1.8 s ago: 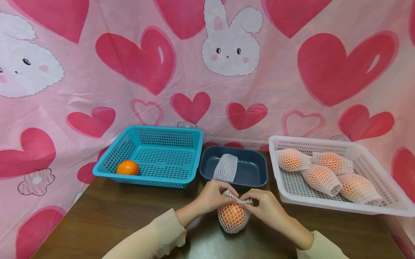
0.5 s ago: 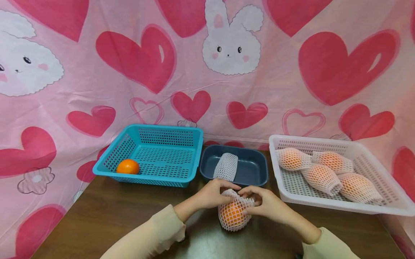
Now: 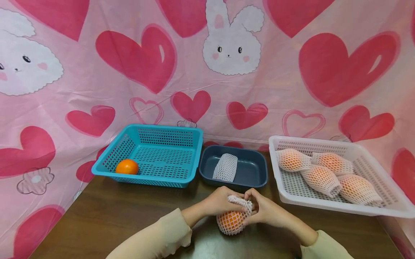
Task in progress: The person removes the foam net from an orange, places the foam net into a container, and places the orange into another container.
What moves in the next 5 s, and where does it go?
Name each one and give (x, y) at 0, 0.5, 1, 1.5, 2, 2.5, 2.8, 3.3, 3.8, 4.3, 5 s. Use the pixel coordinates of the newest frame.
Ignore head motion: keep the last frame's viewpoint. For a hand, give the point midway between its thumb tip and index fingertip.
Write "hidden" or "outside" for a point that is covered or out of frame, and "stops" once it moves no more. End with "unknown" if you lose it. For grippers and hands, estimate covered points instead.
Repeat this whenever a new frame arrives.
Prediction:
white foam net: (233, 215) (231, 210) (230, 211) (230, 217) (230, 215) (234, 213) (233, 209) (232, 208) (230, 208) (230, 205) (235, 204)
left hand: (246, 209) (242, 198) (243, 200) (238, 213) (235, 217) (236, 210) (235, 202) (231, 199) (234, 206) (233, 202) (237, 216)
right hand: (244, 213) (238, 211) (236, 211) (239, 213) (242, 207) (241, 202) (238, 204) (240, 204) (235, 203) (239, 200) (239, 193)

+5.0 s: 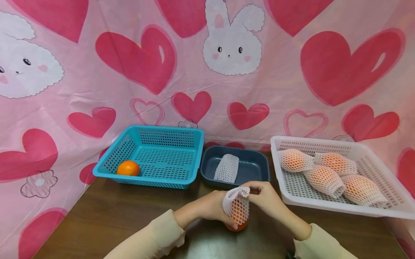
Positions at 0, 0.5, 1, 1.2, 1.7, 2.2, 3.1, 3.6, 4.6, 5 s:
orange: (237, 217) (236, 217) (234, 215) (232, 215) (232, 214) (232, 214) (232, 215) (231, 208) (200, 175) (184, 164)
white foam net: (237, 206) (236, 202) (241, 168) (242, 160) (240, 161) (238, 166) (232, 167) (233, 167) (237, 168) (237, 168)
left hand: (238, 217) (238, 219) (237, 218) (235, 216) (235, 216) (236, 216) (236, 217) (236, 209) (202, 172) (184, 160)
right hand: (241, 194) (240, 190) (248, 163) (250, 157) (250, 158) (248, 156) (232, 171) (232, 165) (211, 161) (202, 163)

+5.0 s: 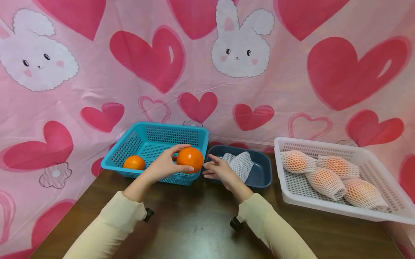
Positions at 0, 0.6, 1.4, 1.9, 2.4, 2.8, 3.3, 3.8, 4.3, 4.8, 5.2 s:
orange: (189, 160) (166, 155) (157, 162) (156, 164) (155, 164) (156, 164) (153, 166) stops
left hand: (190, 157) (167, 152) (159, 161) (156, 164) (154, 162) (157, 161) (161, 156) (179, 150) (202, 151) (225, 156) (245, 164)
right hand: (207, 161) (203, 163) (202, 163) (202, 163) (202, 163) (202, 163) (205, 163) (217, 163) (244, 166) (269, 167) (291, 166)

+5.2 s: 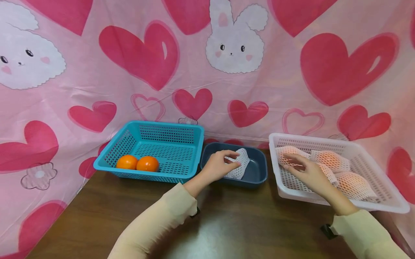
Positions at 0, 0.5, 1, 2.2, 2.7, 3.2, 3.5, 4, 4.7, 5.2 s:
orange: (325, 173) (325, 173) (325, 173) (320, 174) (318, 176) (316, 175) (316, 172) (313, 169) (291, 176) (277, 182)
white foam net: (327, 175) (327, 175) (327, 175) (319, 176) (317, 177) (314, 174) (314, 172) (313, 169) (291, 176) (277, 183)
left hand: (241, 160) (259, 169) (273, 176) (281, 180) (282, 179) (283, 180) (282, 180) (278, 180) (265, 181) (253, 184)
right hand: (286, 162) (305, 160) (312, 166) (319, 175) (316, 176) (311, 176) (309, 173) (301, 170) (277, 173) (264, 178)

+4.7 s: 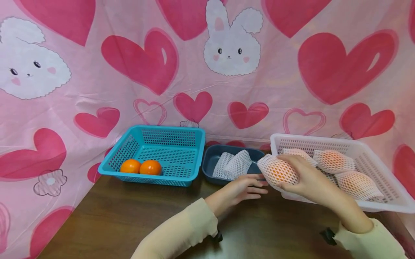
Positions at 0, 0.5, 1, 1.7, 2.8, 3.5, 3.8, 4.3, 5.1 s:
orange: (281, 173) (268, 180) (255, 191) (245, 199) (239, 209) stops
white foam net: (278, 173) (266, 182) (254, 193) (244, 199) (238, 207) stops
left hand: (266, 182) (255, 185) (243, 190) (236, 190) (238, 195) (235, 193) (234, 192) (237, 200) (239, 198)
right hand: (278, 173) (264, 179) (252, 190) (244, 196) (246, 200) (246, 201) (246, 199) (242, 203) (245, 202)

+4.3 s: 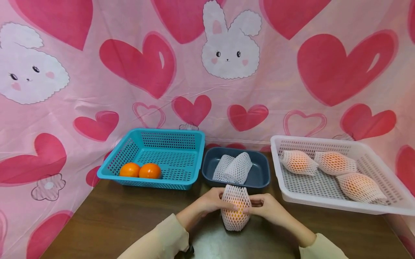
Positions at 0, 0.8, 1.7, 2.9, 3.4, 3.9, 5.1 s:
orange: (235, 213) (237, 214) (236, 219) (230, 226) (232, 225) (230, 221) (230, 217)
white foam net: (235, 208) (237, 211) (238, 213) (237, 200) (235, 181) (225, 162) (218, 166)
left hand: (238, 203) (239, 202) (238, 205) (239, 217) (239, 219) (237, 217) (238, 212)
right hand: (242, 207) (245, 205) (243, 212) (238, 193) (237, 175) (230, 155) (222, 171)

